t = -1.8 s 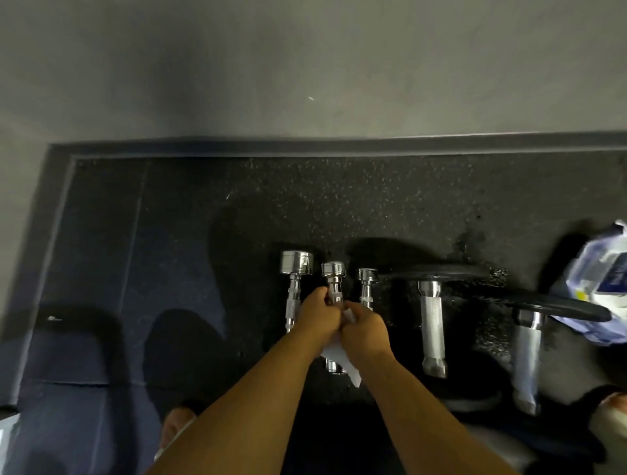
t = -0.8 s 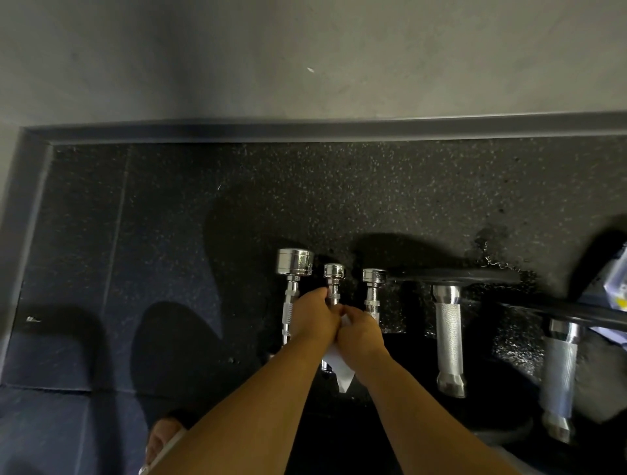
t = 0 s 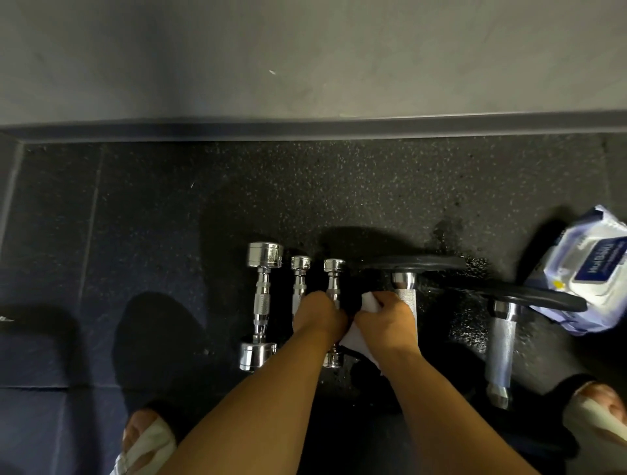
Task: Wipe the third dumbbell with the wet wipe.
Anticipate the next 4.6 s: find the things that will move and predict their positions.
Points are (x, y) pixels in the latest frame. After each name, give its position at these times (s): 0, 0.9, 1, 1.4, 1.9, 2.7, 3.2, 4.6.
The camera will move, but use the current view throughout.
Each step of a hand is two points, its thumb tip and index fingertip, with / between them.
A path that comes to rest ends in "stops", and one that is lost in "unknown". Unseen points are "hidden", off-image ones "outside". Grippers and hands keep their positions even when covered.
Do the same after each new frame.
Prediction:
small chrome dumbbell: (333, 311) outside hidden hidden hidden hidden hidden hidden
white wet wipe: (361, 330) outside hidden hidden hidden hidden hidden hidden
left hand: (341, 307)/(337, 313) (360, 456)/(372, 457) unknown
right hand: (364, 312)/(364, 298) (610, 390)/(599, 450) unknown

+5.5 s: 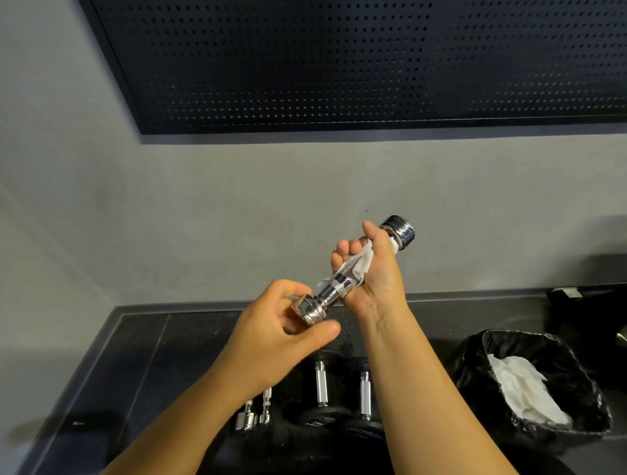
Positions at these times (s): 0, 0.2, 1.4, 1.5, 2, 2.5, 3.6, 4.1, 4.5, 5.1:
small chrome dumbbell: (353, 271) (353, 271) (346, 267) (349, 268) (324, 275) (321, 274) (318, 268) (308, 267) (296, 278) (283, 281)
white wet wipe: (357, 264) (358, 262) (340, 273) (341, 277) (325, 280) (329, 296) (330, 290) (331, 289) (380, 284) (334, 288)
left hand: (337, 324)/(318, 296) (326, 304)/(328, 304) (315, 280)/(330, 345) (307, 278)/(305, 305) (344, 213)/(335, 222) (340, 216)/(333, 220) (327, 224)/(323, 236) (307, 232)/(309, 239) (272, 241)/(281, 246) (254, 249)/(265, 256)
right hand: (358, 222)/(359, 237) (355, 221)/(357, 237) (314, 245)/(325, 263) (315, 253)/(320, 264) (297, 280)/(300, 289) (290, 306)/(299, 310) (309, 308)/(318, 313) (316, 303)/(336, 311) (368, 246)/(366, 280) (324, 286)/(328, 284)

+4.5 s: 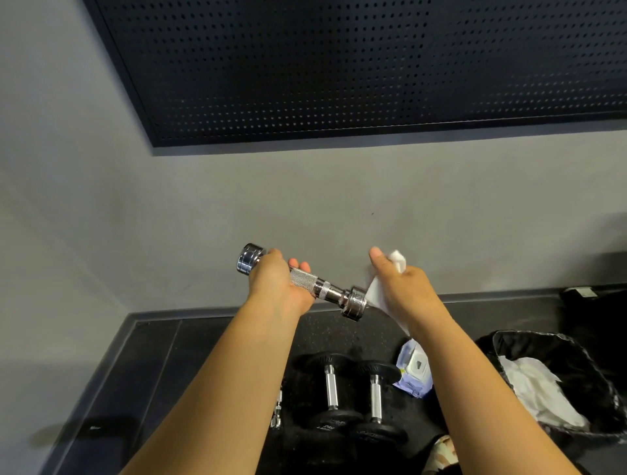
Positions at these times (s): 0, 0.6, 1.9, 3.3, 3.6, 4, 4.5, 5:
small chrome dumbbell: (303, 280) (290, 284) (293, 267) (285, 291) (286, 291) (287, 293) (297, 314) (298, 317)
white wet wipe: (384, 284) (339, 289) (345, 268) (293, 288) (307, 298) (312, 288) (357, 256) (330, 272)
left hand: (279, 245)/(287, 250) (261, 253)/(273, 260) (294, 224)/(304, 240) (295, 272)/(305, 269) (293, 278)/(297, 276) (292, 269)/(309, 268) (319, 291)/(314, 299) (323, 313)/(310, 308)
right hand: (372, 248)/(370, 281) (330, 287)/(333, 286) (336, 259)/(337, 284) (304, 260)/(287, 266) (318, 277)/(293, 277) (320, 264)/(302, 272) (374, 236)/(355, 257) (329, 261)/(342, 285)

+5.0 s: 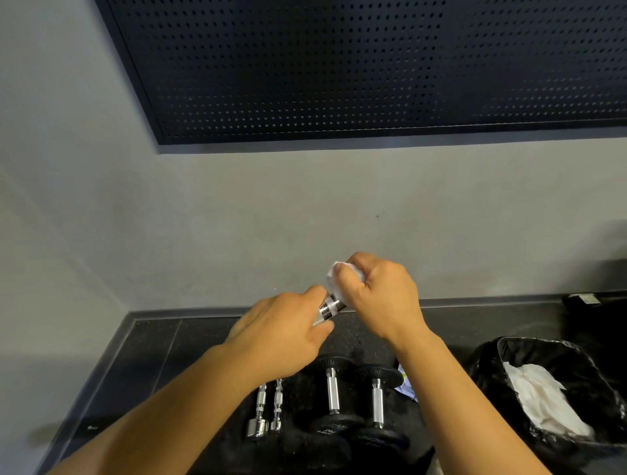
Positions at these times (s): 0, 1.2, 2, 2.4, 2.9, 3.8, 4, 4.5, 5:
small chrome dumbbell: (309, 321) (326, 339) (316, 323) (312, 330) (315, 338) (301, 331) (297, 333) (292, 358) (293, 372)
white wet wipe: (341, 276) (358, 269) (365, 284) (356, 287) (342, 291) (345, 306) (328, 334) (306, 376) (301, 394)
left hand: (334, 318)/(321, 312) (364, 315)/(364, 323) (331, 333)/(331, 333) (331, 335)/(320, 334) (335, 335)/(332, 332) (322, 319)/(318, 317) (304, 312)/(315, 320) (298, 361)/(303, 360) (296, 382)/(297, 383)
right hand: (340, 264)/(353, 290) (366, 254)/(361, 279) (351, 251)/(336, 280) (334, 250)/(339, 294) (361, 254)/(340, 280) (333, 279)/(328, 297) (321, 315)/(316, 321) (303, 364)/(292, 364) (299, 386)/(290, 383)

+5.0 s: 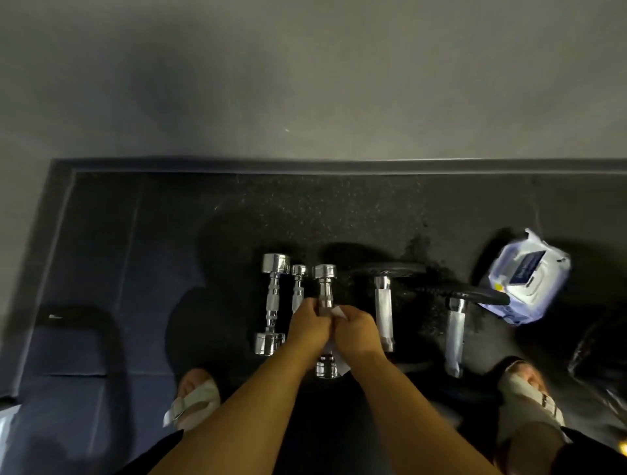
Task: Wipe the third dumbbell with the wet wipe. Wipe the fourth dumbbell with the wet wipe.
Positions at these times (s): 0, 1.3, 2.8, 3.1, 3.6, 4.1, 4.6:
black plate dumbbell with chrome handle: (384, 313) (384, 313) (391, 319) (398, 338) outside hidden hidden
white wet wipe: (338, 338) (334, 323) (416, 340) (474, 381) hidden hidden hidden
left hand: (328, 308)/(329, 305) (323, 298)/(321, 299) (401, 300)/(399, 306) (411, 313)/(411, 320) outside/(557, 466) unknown
right hand: (334, 320)/(318, 320) (331, 310)/(317, 301) (421, 319)/(411, 322) (492, 353)/(475, 347) unknown

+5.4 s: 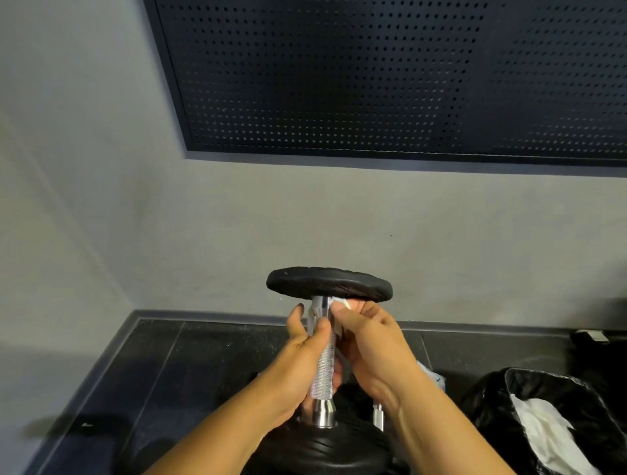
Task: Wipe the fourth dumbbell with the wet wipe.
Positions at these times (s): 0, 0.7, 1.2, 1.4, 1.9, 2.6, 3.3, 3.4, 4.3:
black plate dumbbell with chrome handle: (322, 361) (357, 341) (378, 342) (379, 336) (385, 337) (367, 352) (356, 351) (354, 351) (351, 367)
white wet wipe: (338, 308) (349, 302) (358, 300) (369, 294) (372, 297) (408, 319) (365, 384) (366, 389) (355, 331)
left hand: (329, 318)/(318, 298) (370, 366)/(363, 351) (398, 359)/(405, 359) (391, 357)/(393, 349) (406, 355)/(411, 347) (358, 298)/(385, 329) (344, 297)/(373, 321) (340, 298)/(370, 325) (351, 312)/(367, 333)
right hand: (329, 304)/(321, 303) (353, 285)/(360, 274) (383, 282)/(369, 281) (374, 285)/(381, 272) (387, 280)/(375, 281) (399, 308)/(406, 317) (374, 394)/(363, 390) (368, 399)/(359, 393) (358, 317)/(347, 316)

